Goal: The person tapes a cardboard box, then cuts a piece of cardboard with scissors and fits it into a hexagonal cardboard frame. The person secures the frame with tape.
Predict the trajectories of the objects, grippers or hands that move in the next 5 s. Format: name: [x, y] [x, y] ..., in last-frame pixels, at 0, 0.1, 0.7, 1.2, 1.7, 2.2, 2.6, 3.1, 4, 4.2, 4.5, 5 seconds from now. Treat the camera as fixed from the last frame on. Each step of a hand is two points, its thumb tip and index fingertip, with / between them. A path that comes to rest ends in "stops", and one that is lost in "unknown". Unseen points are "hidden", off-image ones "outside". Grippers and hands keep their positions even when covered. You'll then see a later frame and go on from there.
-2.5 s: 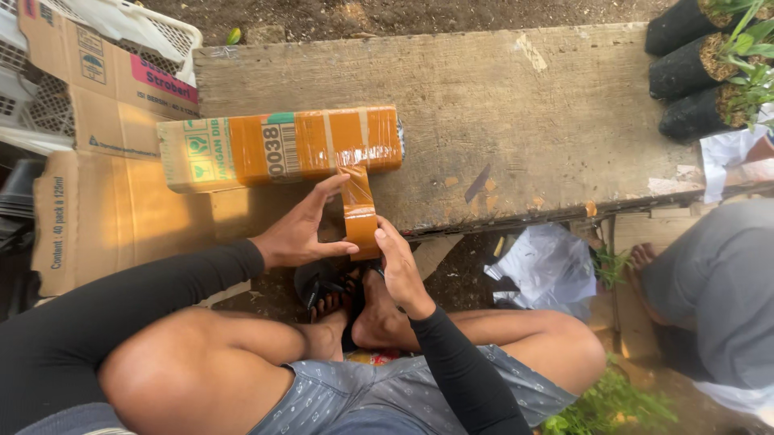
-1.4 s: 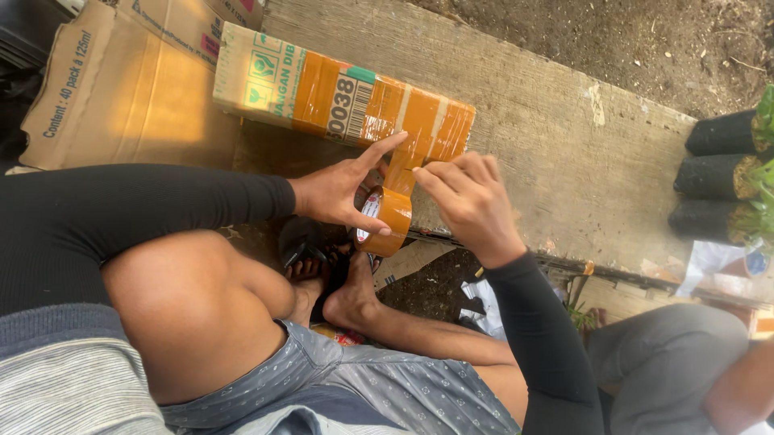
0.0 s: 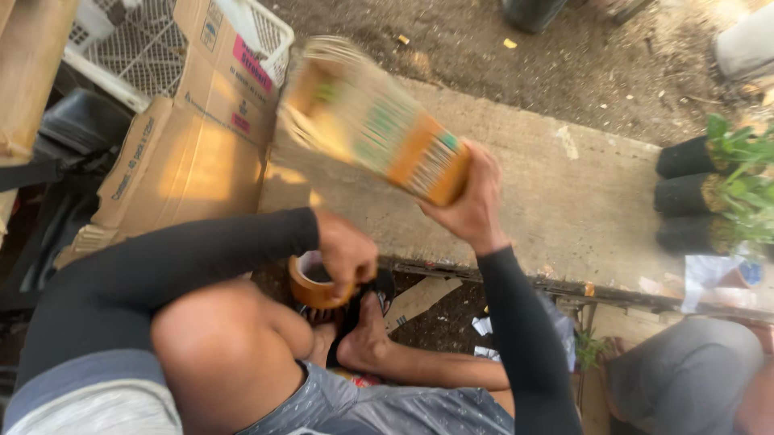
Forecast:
long cardboard box wrapped in orange tape: [375, 121] [459, 198] [441, 190] [435, 165] [415, 160] stops
roll of orange packing tape: [317, 280] [311, 264] [280, 182] [290, 182] [302, 182] stops
large flattened cardboard sheet: [193, 145] [193, 145] [193, 145] [193, 145] [193, 145] [193, 145] [199, 167] [279, 174] [423, 187] [457, 178] [485, 151] [527, 110]
left hand: [333, 297]/[347, 283] [316, 250]/[323, 239] [325, 205]/[338, 182] [325, 204]/[349, 160] [365, 217]/[393, 174] [328, 124]/[331, 97] [183, 117]/[169, 98] [240, 111]/[230, 96] [376, 341]/[372, 338] [399, 281]/[395, 278] unknown
right hand: [417, 200]/[461, 142] [452, 219]/[512, 175] [467, 242]/[436, 227] [427, 233]/[428, 197] [475, 386]/[492, 347] [530, 430]/[532, 363] [502, 360]/[525, 365] [506, 359]/[519, 349] outside [432, 419]/[430, 416] [649, 357]/[529, 299] [569, 156]/[532, 136]

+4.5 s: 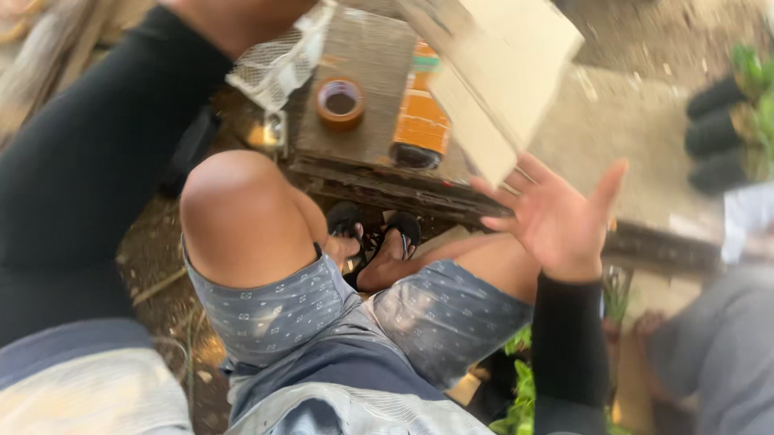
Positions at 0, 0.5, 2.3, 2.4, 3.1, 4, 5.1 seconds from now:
large flattened cardboard sheet: [482, 34] outside [436, 47] [436, 47] [436, 47] [449, 11] outside
orange-handled scissors: hidden hidden hidden hidden [470, 69] [601, 75] [467, 121]
right hand: [620, 171]/[517, 150] [551, 26]/[521, 19] [415, 156]/[411, 176] [401, 151]/[391, 172] [470, 96]/[448, 79] [567, 95]/[594, 84] [490, 99]/[447, 140]

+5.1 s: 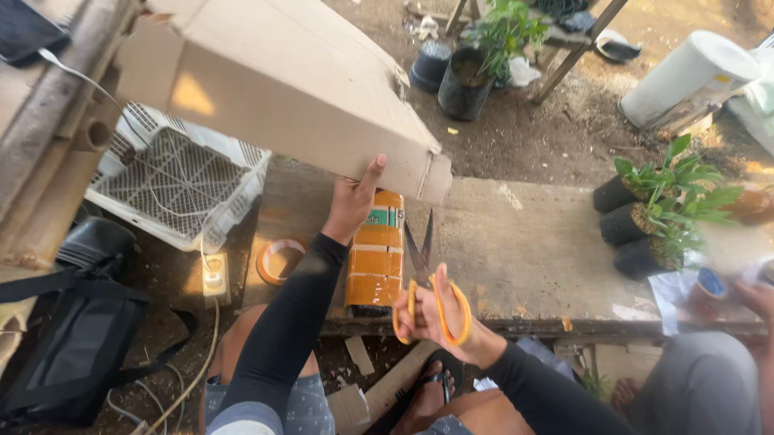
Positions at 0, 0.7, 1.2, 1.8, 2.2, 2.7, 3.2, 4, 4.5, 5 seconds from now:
large flattened cardboard sheet: [284, 91] [288, 138] [367, 155] [374, 177] [376, 180] [371, 181] [376, 185] [371, 197] [373, 210] [377, 213]
orange-handled scissors: [424, 280] [424, 256] [434, 307] [390, 292] [390, 294] [390, 292] [385, 287] [386, 292] [374, 298] [378, 295]
left hand: [379, 160]/[385, 162] [381, 200]/[387, 202] [304, 172]/[310, 162] [337, 209]/[319, 183] [338, 212]/[320, 184] [331, 209]/[319, 191] [336, 234]/[333, 218] [337, 247]/[336, 231] [325, 244]/[326, 234] [333, 257]/[331, 243]
right hand: [445, 267]/[409, 306] [424, 249]/[406, 280] [458, 301]/[438, 338] [394, 289]/[392, 324] [386, 299]/[392, 333] [384, 293]/[396, 332] [384, 283]/[394, 326] [387, 269]/[378, 317] [373, 291]/[383, 342] [382, 277]/[356, 327]

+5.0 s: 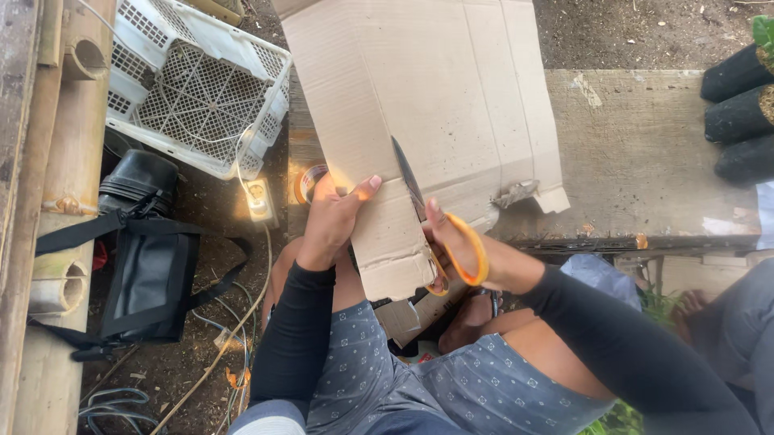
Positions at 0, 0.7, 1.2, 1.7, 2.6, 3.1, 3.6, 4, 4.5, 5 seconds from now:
large flattened cardboard sheet: [423, 121] [419, 118] [418, 99] [428, 108] [444, 98] [442, 146] [448, 168] [414, 183] [412, 171] [406, 171]
orange-handled scissors: [429, 220] [422, 211] [434, 205] [440, 210] [479, 190] [483, 141] [473, 151] [418, 170] [414, 179] [429, 179]
left hand: [375, 178]/[371, 161] [373, 177]/[378, 169] [364, 149]/[305, 104] [365, 139]/[336, 112] [347, 182]/[363, 74] outside outside outside [315, 76]/[309, 39] [321, 159]/[342, 49]
right hand: [434, 201]/[406, 253] [425, 207]/[426, 259] [435, 200]/[448, 248] [450, 200]/[450, 252] [506, 201]/[521, 219] [488, 161]/[507, 186] [470, 157]/[477, 190] [406, 173]/[432, 204] [396, 196]/[435, 201] [465, 153]/[433, 220]

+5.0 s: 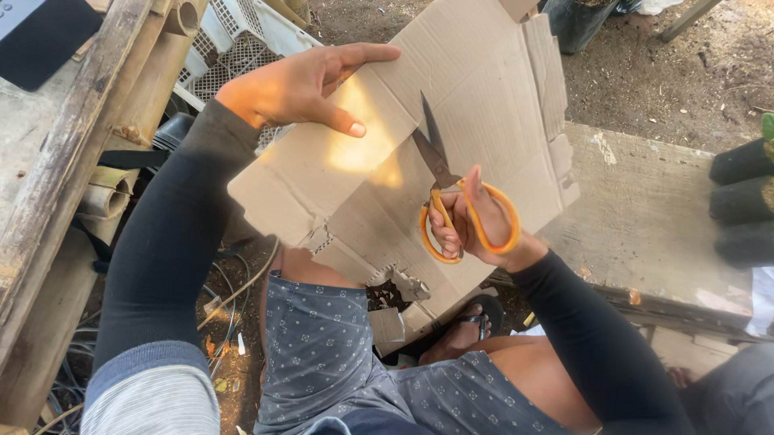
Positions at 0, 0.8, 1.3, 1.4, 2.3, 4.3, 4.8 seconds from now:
large flattened cardboard sheet: [429, 169] [416, 181] [409, 181] [407, 186] [415, 198] outside [287, 132]
orange-handled scissors: [447, 184] [434, 215] [432, 224] [424, 225] [422, 215] hidden [272, 142]
cardboard strip with ragged tab: hidden hidden hidden hidden hidden [176, 329] [241, 326]
left hand: [360, 140]/[400, 56] [331, 186]/[389, 71] [341, 152]/[383, 80] [344, 164]/[392, 93] [350, 170]/[405, 99] [216, 222]/[243, 210] [258, 228]/[264, 209]
right hand: [485, 166]/[443, 223] [451, 217]/[450, 255] [434, 229]/[452, 260] [428, 229]/[443, 261] [418, 220]/[441, 251] outside [276, 128]/[265, 98]

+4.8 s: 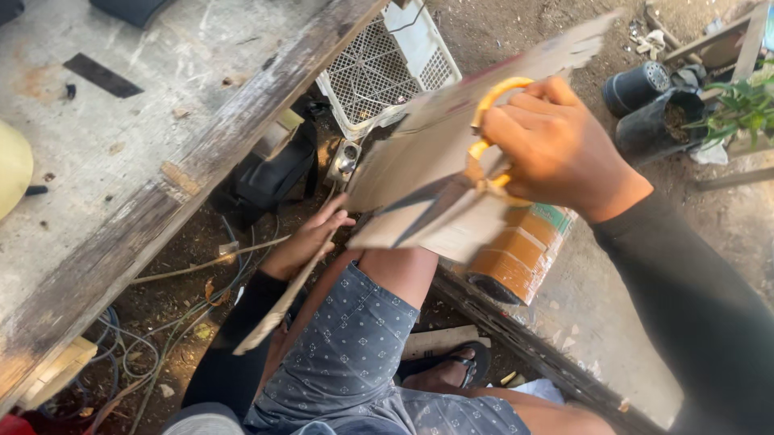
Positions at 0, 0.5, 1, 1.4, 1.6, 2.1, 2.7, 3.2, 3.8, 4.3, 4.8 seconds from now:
large flattened cardboard sheet: [447, 151] [405, 175] [402, 191] stops
orange-handled scissors: [474, 175] [411, 172] [561, 170] [629, 270] [609, 310] [653, 287] [563, 298] [560, 303] [543, 305] [540, 303] [539, 293]
cardboard strip with ragged tab: [284, 298] [286, 283] [225, 331] [445, 349] [546, 288] [553, 246] [590, 225] [586, 239] [563, 237] [559, 256] [563, 262]
left hand: [344, 212]/[347, 192] [340, 208]/[347, 224] [240, 226]/[226, 253] [472, 249]/[440, 246] [588, 218]/[543, 216] [522, 216]/[524, 207] [529, 224]/[538, 213] [528, 232]/[536, 220] [530, 231]/[530, 225] [530, 245]/[529, 244] [514, 247]/[515, 251]
right hand: [481, 162]/[501, 138] [451, 161]/[440, 140] [558, 194]/[587, 178] [602, 274]/[598, 279] [566, 330]/[581, 313] [621, 281]/[634, 287] [567, 310]/[545, 306] [556, 307]/[542, 302] [533, 302]/[534, 318] [537, 298]/[532, 332] [532, 285]/[525, 325]

